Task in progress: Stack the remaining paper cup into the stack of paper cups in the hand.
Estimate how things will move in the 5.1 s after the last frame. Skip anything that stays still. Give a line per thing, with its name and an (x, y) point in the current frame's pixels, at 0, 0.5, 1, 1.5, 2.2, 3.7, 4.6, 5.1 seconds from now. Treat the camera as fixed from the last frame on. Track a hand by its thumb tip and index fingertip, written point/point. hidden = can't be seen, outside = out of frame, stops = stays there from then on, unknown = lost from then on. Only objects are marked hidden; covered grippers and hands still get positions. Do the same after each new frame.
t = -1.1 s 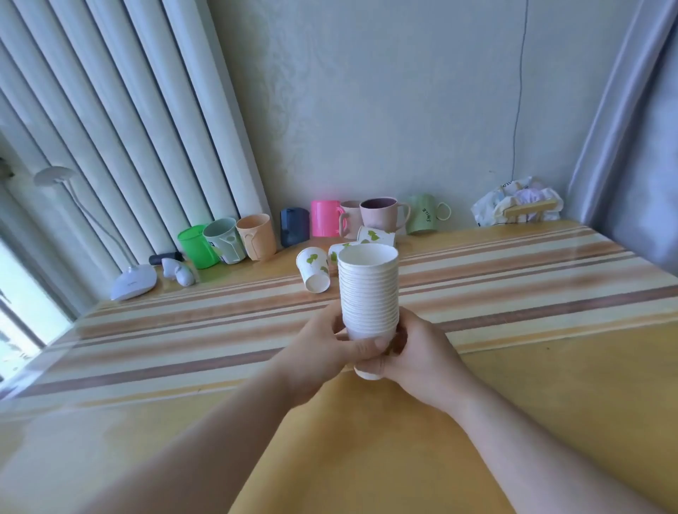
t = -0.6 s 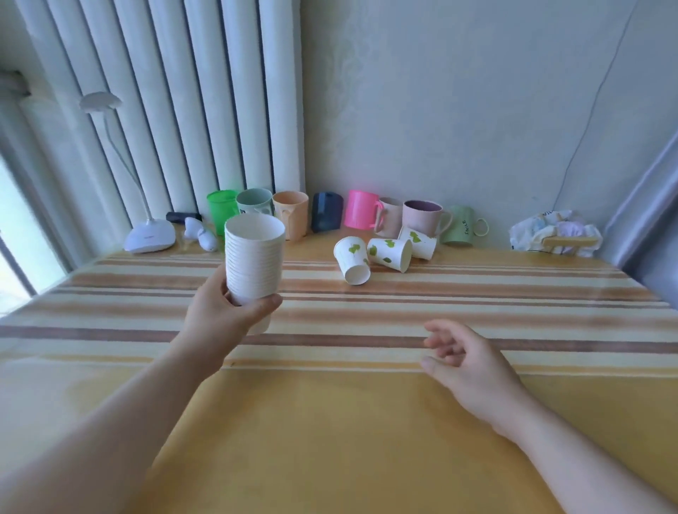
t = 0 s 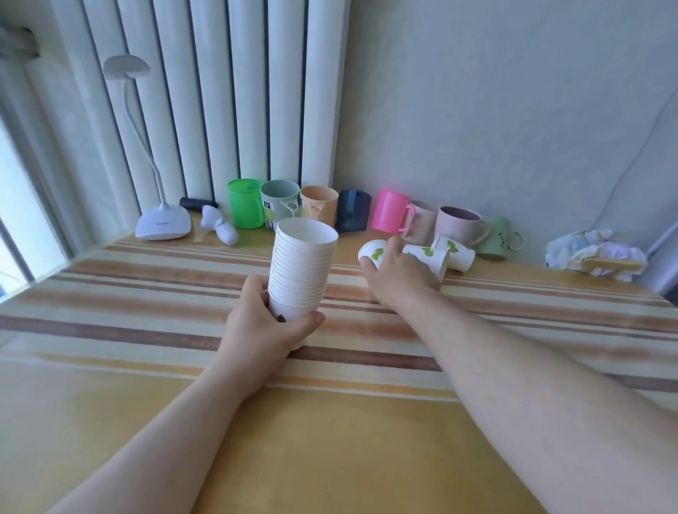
stack of white paper cups: (300, 278) (313, 274) (317, 279) (320, 274) (323, 276) (333, 284) (331, 277) (331, 277)
white paper cup with green leaves: (374, 255) (390, 229) (361, 219) hidden hidden hidden hidden hidden
white paper cup with green leaves: (427, 261) (427, 261) (427, 261) (427, 261) (422, 272) (377, 242) hidden hidden
white paper cup with green leaves: (454, 254) (454, 254) (454, 254) (454, 254) (454, 254) hidden (434, 264) (385, 202)
left hand: (319, 318)/(287, 293) (327, 322)/(297, 295) (328, 328)/(300, 300) (328, 324)/(301, 298) (330, 327)/(303, 300) (334, 333)/(313, 299) (332, 329)/(310, 300) (333, 328)/(307, 300)
right hand: (368, 255)/(395, 249) (370, 238)/(379, 230) (343, 256)/(340, 224) (431, 291)/(449, 238) (431, 298)/(433, 254) (404, 233)/(400, 198) (423, 278)/(428, 242) (380, 188)/(395, 167)

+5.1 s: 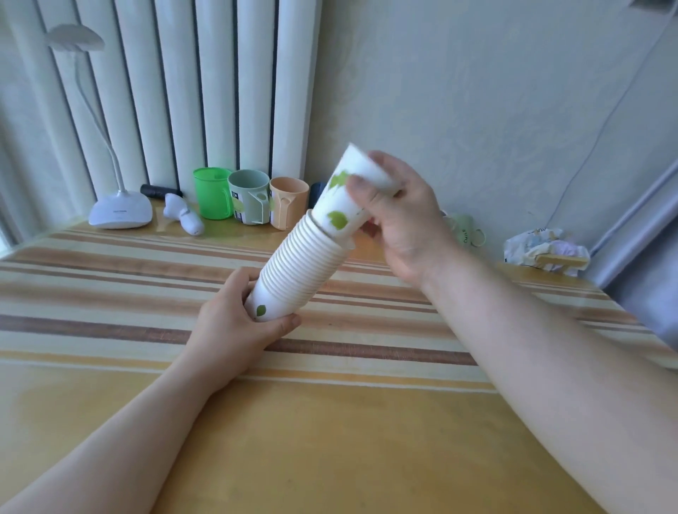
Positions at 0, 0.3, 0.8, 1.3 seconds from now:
stack of white paper cups: (298, 269) (295, 263) (406, 293) (465, 309)
white paper cup with green leaves: (351, 195) (324, 219) hidden hidden
left hand: (298, 320)/(273, 291) (297, 316)/(268, 288) (349, 407)/(345, 318) (353, 389)/(342, 351)
right hand: (345, 181)/(361, 160) (301, 251)/(350, 203) (372, 344)/(379, 321) (438, 378)/(453, 351)

